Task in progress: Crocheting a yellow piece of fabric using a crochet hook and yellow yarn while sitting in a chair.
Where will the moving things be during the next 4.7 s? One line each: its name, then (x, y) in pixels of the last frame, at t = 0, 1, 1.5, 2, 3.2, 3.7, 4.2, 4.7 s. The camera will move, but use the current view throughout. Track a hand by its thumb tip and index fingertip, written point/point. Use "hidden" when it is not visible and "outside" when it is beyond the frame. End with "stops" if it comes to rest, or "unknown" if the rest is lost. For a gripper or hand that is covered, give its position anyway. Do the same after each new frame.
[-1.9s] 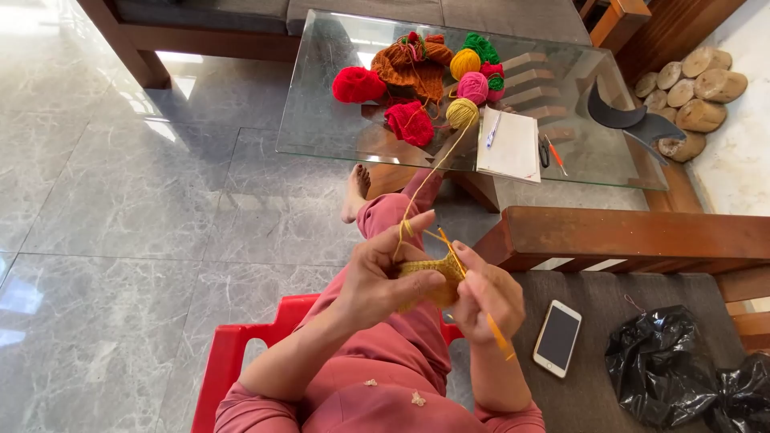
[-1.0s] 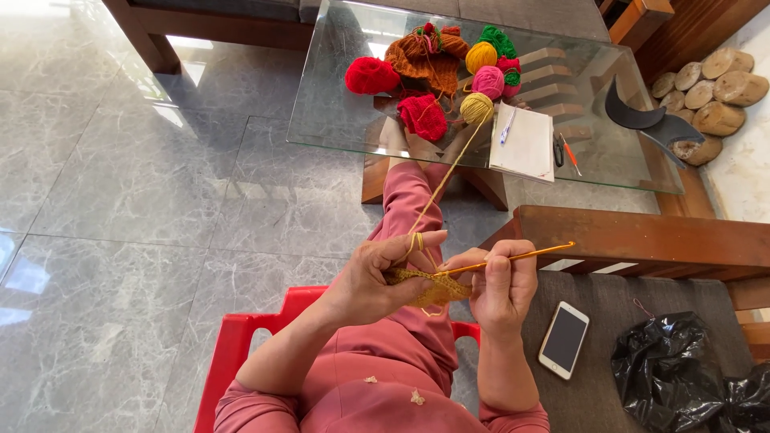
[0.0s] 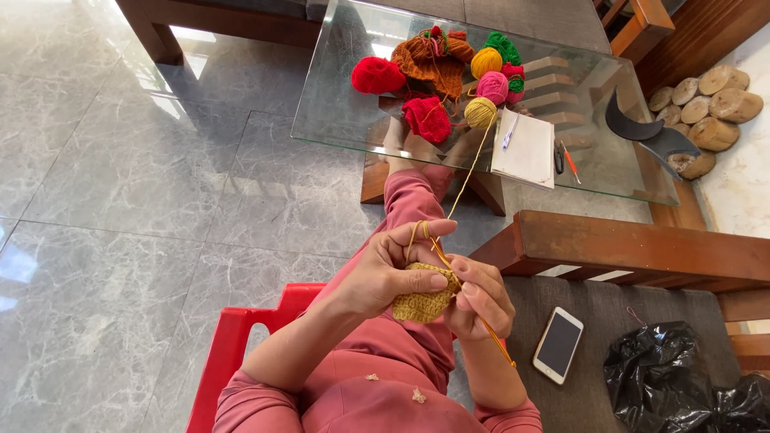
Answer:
orange crochet hook: (473, 303) (487, 269) (463, 284) (517, 295) (478, 284) (508, 304) (487, 269) (489, 271)
yellow crocheted fabric piece: (425, 296) (431, 288) (428, 281) (432, 292) (432, 291) (403, 302) (443, 278) (434, 266)
left hand: (444, 286)/(449, 226) (450, 278)/(439, 251) (448, 268)/(406, 185) (445, 287)/(422, 187) (441, 281)/(422, 193) (419, 284)/(442, 223) (448, 265)/(437, 211) (460, 270)/(437, 201)
right hand: (457, 301)/(464, 287) (487, 269)/(478, 267) (449, 273)/(453, 276) (516, 297)/(506, 290) (466, 286)/(463, 278) (498, 303)/(508, 297) (477, 269)/(477, 268) (473, 266)/(472, 262)

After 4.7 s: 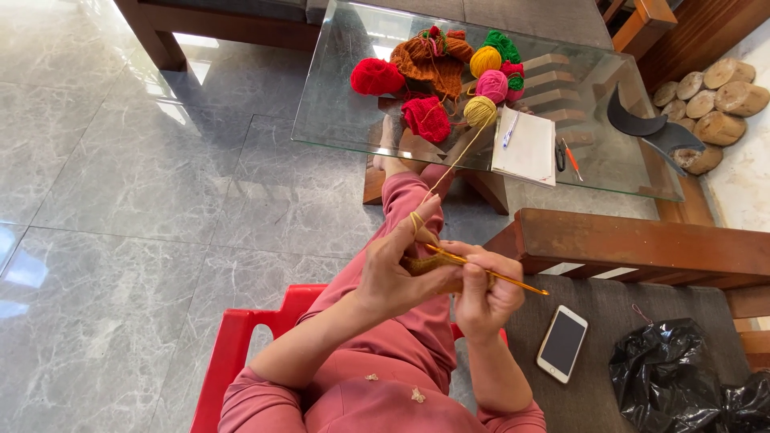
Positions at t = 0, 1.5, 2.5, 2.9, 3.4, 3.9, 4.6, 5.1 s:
orange crochet hook: (486, 269) (504, 260) (484, 300) (514, 285) (487, 296) (479, 280) (510, 273) (516, 277)
yellow crocheted fabric piece: (431, 266) (436, 288) (420, 288) (431, 284) (428, 275) (430, 279) (436, 286) (430, 276)
left hand: (457, 269)/(432, 201) (436, 284)/(445, 219) (438, 278)/(437, 213) (434, 272)/(435, 232) (453, 291)/(413, 186) (437, 276)/(411, 189) (432, 271)/(422, 196) (434, 259)/(425, 206)
right hand: (470, 265)/(470, 261) (511, 260)/(504, 259) (468, 300)/(471, 294) (514, 285)/(510, 285) (478, 296)/(485, 290) (474, 281)/(471, 276) (519, 277)/(515, 273) (523, 279)/(516, 276)

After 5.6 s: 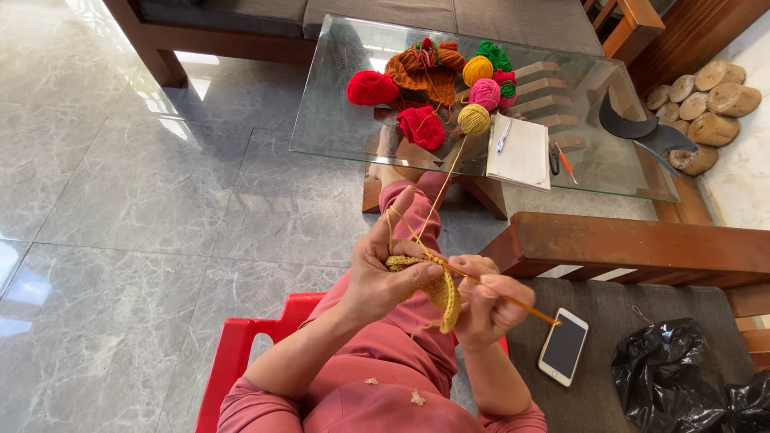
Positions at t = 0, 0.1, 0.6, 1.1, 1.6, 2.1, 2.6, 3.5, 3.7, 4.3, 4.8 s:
orange crochet hook: (493, 289) (463, 282) (471, 286) (441, 276) (469, 281) (492, 297) (481, 258) (455, 286) (479, 268) (490, 264) (490, 276)
yellow crocheted fabric piece: (433, 283) (427, 289) (418, 277) (411, 268) (411, 274) (385, 302) (408, 276) (419, 272) (438, 285) (422, 301) (415, 294)
left hand: (439, 271)/(408, 194) (439, 269)/(405, 197) (429, 268)/(390, 178) (434, 270)/(399, 195) (423, 265)/(401, 198) (406, 281)/(430, 236) (420, 270)/(424, 226) (444, 273)/(419, 201) (439, 295)/(439, 219) (431, 289)/(441, 248) (421, 283)/(437, 238)
right hand: (486, 291)/(489, 286) (448, 277)/(455, 278) (463, 285)/(464, 281) (434, 277)/(435, 278) (465, 283)/(467, 277) (492, 301)/(490, 298) (488, 256)/(485, 256) (438, 277)/(447, 287) (491, 275)/(483, 271) (499, 266)/(489, 263) (488, 277)/(482, 272)

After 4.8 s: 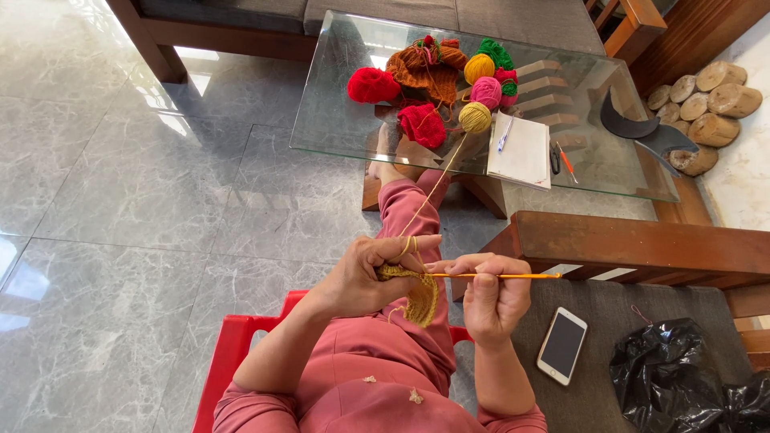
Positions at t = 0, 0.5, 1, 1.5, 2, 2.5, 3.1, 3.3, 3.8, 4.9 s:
orange crochet hook: (491, 275) (446, 294) (442, 274) (493, 292) (482, 256) (481, 264) (477, 279) (465, 291) (461, 275) (458, 282)
yellow crocheted fabric piece: (415, 292) (417, 266) (410, 268) (413, 275) (430, 290) (442, 296) (437, 286) (429, 277) (421, 282) (423, 296)
left hand: (421, 282)/(438, 236) (431, 263)/(428, 209) (431, 262)/(423, 205) (423, 268)/(427, 241) (428, 285)/(434, 240) (387, 242)/(379, 281) (448, 280)/(420, 194) (440, 272)/(410, 194) (434, 279)/(416, 193) (437, 270)/(422, 205)
right hand: (489, 276)/(482, 271) (439, 288)/(444, 285) (434, 276)/(438, 273) (487, 284)/(486, 285) (479, 257)/(471, 259) (492, 260)/(486, 263) (476, 281)/(477, 274) (454, 298)/(463, 289) (457, 280)/(458, 272) (446, 285)/(455, 281)

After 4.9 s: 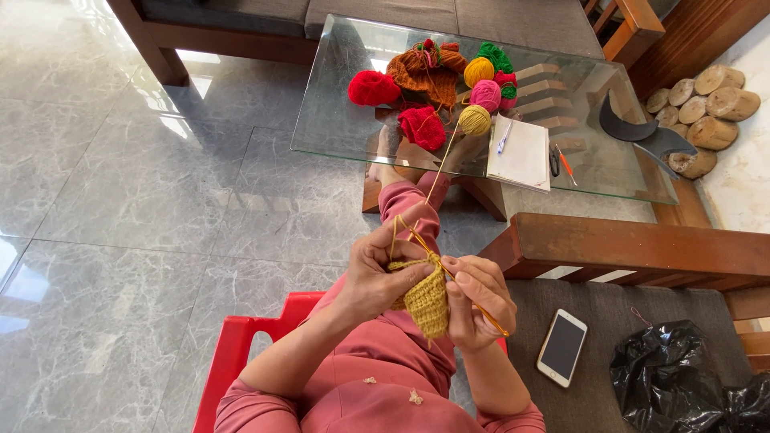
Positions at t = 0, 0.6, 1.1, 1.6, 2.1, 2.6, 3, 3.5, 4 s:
orange crochet hook: (458, 281) (468, 285) (491, 299) (468, 258) (466, 236) (485, 239) (485, 254) (485, 270) (499, 259)
yellow crocheted fabric piece: (423, 296) (411, 283) (382, 302) (432, 273) (432, 268) (441, 261) (442, 286) (435, 276) (436, 287)
left hand: (437, 270)/(423, 205) (419, 264)/(408, 201) (403, 283)/(432, 245) (436, 266)/(431, 225) (418, 242)/(424, 236) (440, 254)/(440, 253) (444, 260)/(443, 238) (436, 264)/(432, 217) (434, 273)/(433, 229)
right hand: (447, 285)/(455, 281) (462, 290)/(467, 285) (492, 305)/(498, 300) (465, 259)/(469, 260) (468, 247)/(462, 245) (452, 237)/(458, 210) (454, 254)/(453, 249) (457, 257)/(458, 250) (494, 256)/(478, 253)

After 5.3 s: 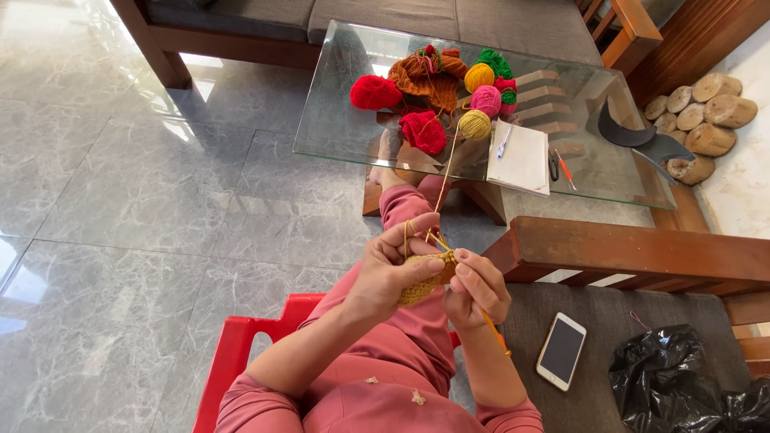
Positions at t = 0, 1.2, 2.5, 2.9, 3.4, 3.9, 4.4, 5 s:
orange crochet hook: (472, 295) (508, 295) (516, 280) (493, 278) (508, 285) (514, 288) (513, 288) (469, 310)
yellow crocheted fabric piece: (425, 278) (435, 290) (456, 316) (441, 316) (446, 310) (454, 317) (452, 312) (429, 292)
left hand: (444, 264)/(436, 219) (437, 271)/(431, 245) (416, 247)/(394, 271) (393, 230)/(417, 234) (436, 299)/(395, 179) (389, 233)/(413, 255) (437, 301)/(423, 189) (443, 274)/(421, 218)
right hand: (451, 281)/(458, 268) (492, 287)/(484, 281) (506, 281)/(490, 283) (479, 279)/(466, 282) (497, 285)/(483, 283) (500, 292)/(489, 291) (498, 290)/(486, 286) (447, 289)/(456, 280)

